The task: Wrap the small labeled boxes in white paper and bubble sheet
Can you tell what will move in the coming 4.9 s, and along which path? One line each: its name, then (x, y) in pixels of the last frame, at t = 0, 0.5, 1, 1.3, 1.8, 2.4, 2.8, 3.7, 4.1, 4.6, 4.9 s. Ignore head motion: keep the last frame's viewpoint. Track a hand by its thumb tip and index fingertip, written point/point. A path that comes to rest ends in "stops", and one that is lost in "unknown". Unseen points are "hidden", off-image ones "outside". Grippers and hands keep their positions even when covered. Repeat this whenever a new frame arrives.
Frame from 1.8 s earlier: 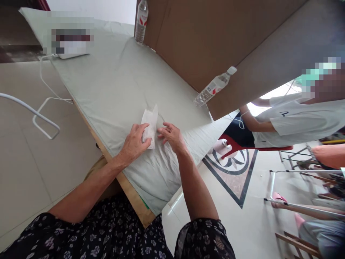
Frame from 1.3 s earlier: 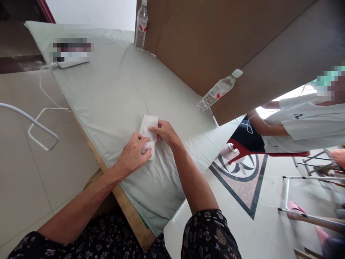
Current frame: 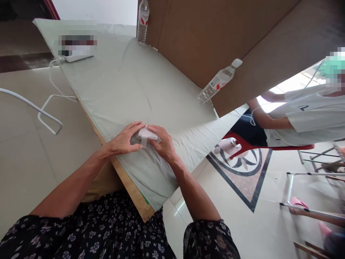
small cream box with red label: (144, 140) (144, 137) (143, 136) (144, 138) (144, 139) (144, 137) (142, 138) (145, 130) stops
thin white wrapping sheet: (147, 136) (145, 134) (145, 132) (145, 133) (145, 134) (144, 136) (142, 137) (145, 130) stops
left hand: (140, 144)/(145, 126) (145, 140)/(146, 123) (145, 141)/(144, 121) (146, 142)/(144, 121) (144, 136)/(142, 120) (146, 133)/(145, 120) (144, 129)/(144, 121) (135, 124)/(135, 116) (134, 125)/(134, 118) (142, 132)/(142, 121) (142, 132)/(143, 127)
right hand: (147, 138)/(145, 130) (155, 128)/(153, 128) (143, 137)/(144, 133) (148, 137)/(152, 121) (149, 133)/(151, 122) (147, 128)/(146, 123) (144, 143)/(139, 139) (142, 136)/(147, 119) (157, 125)/(159, 115) (142, 137)/(143, 122) (144, 135)/(142, 126)

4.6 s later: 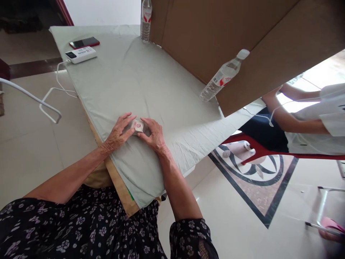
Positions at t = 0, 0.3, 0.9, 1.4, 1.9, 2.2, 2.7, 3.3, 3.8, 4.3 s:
thin white wrapping sheet: (138, 127) (139, 127) (140, 127) (137, 126) (135, 125) (133, 125) (132, 122) (141, 119) (139, 117) (146, 117)
left hand: (134, 129)/(136, 118) (134, 129)/(137, 124) (135, 128)/(139, 123) (135, 128)/(138, 120) (134, 128)/(137, 124) (134, 129)/(137, 124) (135, 129)/(135, 117) (144, 113)/(144, 112) (141, 112)/(143, 111) (144, 124)/(140, 121)
right hand: (136, 134)/(138, 119) (138, 132)/(136, 124) (137, 133)/(145, 116) (138, 131)/(144, 119) (142, 128)/(145, 120) (141, 126)/(139, 125) (144, 114)/(142, 116) (159, 88)/(160, 95) (154, 116)/(155, 120) (164, 117)/(164, 121)

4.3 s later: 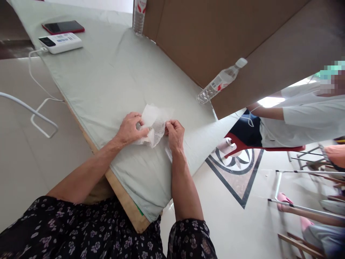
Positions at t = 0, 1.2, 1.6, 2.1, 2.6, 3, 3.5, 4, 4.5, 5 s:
small cream box with red label: (148, 135) (150, 134) (150, 134) (187, 134) (188, 137) (188, 137) (186, 134) (145, 131) stops
thin white wrapping sheet: (154, 126) (156, 129) (154, 138) (154, 138) (147, 132) (143, 128) stops
left hand: (146, 129)/(142, 127) (145, 112)/(142, 121) (139, 145)/(144, 128) (140, 144)/(137, 130) (137, 147)/(136, 127) (142, 143)/(144, 127) (140, 146)/(142, 122) (140, 146)/(142, 120) (139, 145)/(140, 120) (131, 156)/(134, 144)
right hand: (167, 121)/(166, 125) (158, 145)/(152, 138) (153, 146)/(152, 135) (185, 136)/(191, 127) (145, 138)/(148, 125) (148, 137)/(151, 127) (181, 137)/(188, 129) (144, 138)/(146, 126) (145, 138)/(146, 125) (148, 153)/(144, 149)

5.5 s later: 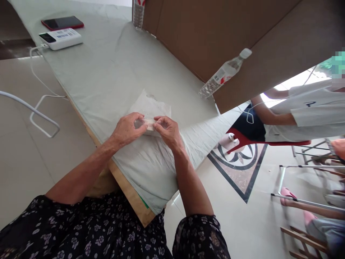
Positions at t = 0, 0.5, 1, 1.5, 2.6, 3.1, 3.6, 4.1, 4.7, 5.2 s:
small cream box with red label: (149, 126) (148, 130) (148, 132) (143, 132) (136, 131) (144, 133) (152, 134) (154, 133) hidden hidden
thin white wrapping sheet: (150, 113) (153, 118) (152, 120) (152, 121) (151, 121) (160, 124) (160, 128) (159, 124) (156, 118) (152, 118)
left hand: (146, 124)/(143, 122) (147, 126)/(143, 129) (147, 129)/(144, 130) (142, 132)/(142, 124) (131, 128)/(124, 129) (144, 131)/(144, 130) (143, 133)/(147, 132) (146, 133)/(150, 132) (148, 135)/(154, 124) (149, 132)/(148, 133)
right hand: (153, 124)/(156, 126) (151, 127)/(155, 131) (160, 128)/(159, 128) (147, 138)/(143, 133) (143, 134)/(142, 131) (146, 139)/(144, 134) (170, 140)/(173, 132) (162, 131)/(173, 122) (152, 132)/(154, 118) (157, 135)/(151, 118)

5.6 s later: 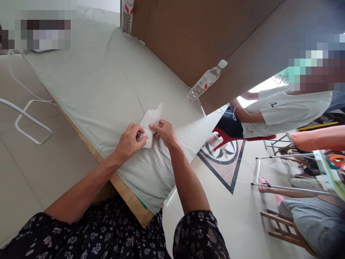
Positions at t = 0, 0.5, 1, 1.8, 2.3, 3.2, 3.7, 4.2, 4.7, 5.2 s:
thin white wrapping sheet: (150, 124) (149, 123) (148, 136) (146, 137) (145, 138) (143, 135) (144, 136) (143, 135) (143, 138) (142, 134)
left hand: (144, 136)/(143, 134) (146, 137)/(149, 129) (145, 136)/(144, 122) (145, 142)/(146, 127) (146, 139)/(144, 123) (145, 134)/(143, 123) (144, 133)/(141, 121) (145, 134)/(142, 121) (146, 133)/(145, 123) (143, 130)/(141, 121)
right hand: (149, 123)/(152, 123) (148, 115)/(150, 120) (147, 132)/(142, 133) (148, 133)/(145, 139) (144, 140)/(144, 134) (146, 134)/(145, 131) (152, 127)/(147, 128) (145, 129)/(148, 130) (144, 125)/(143, 127) (148, 127)/(147, 120)

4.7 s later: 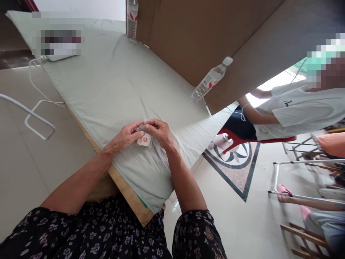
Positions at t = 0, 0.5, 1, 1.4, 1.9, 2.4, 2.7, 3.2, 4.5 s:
small cream box with red label: (144, 139) (143, 135) (143, 136) (142, 136) (139, 136) (139, 135) (141, 133) (144, 131) (144, 131)
left hand: (146, 132)/(147, 122) (144, 129)/(144, 121) (144, 130)/(143, 119) (140, 125)/(142, 119) (139, 124)/(141, 119) (140, 132)/(141, 120) (142, 129)/(144, 118) (129, 123)/(125, 109) (76, 113)/(53, 89)
right hand: (145, 124)/(144, 126) (149, 126)/(148, 119) (144, 122)/(144, 123) (145, 127)/(144, 127) (141, 138)/(139, 136) (141, 137)/(139, 132) (143, 134)/(141, 131) (170, 137)/(177, 125) (267, 189)/(295, 203)

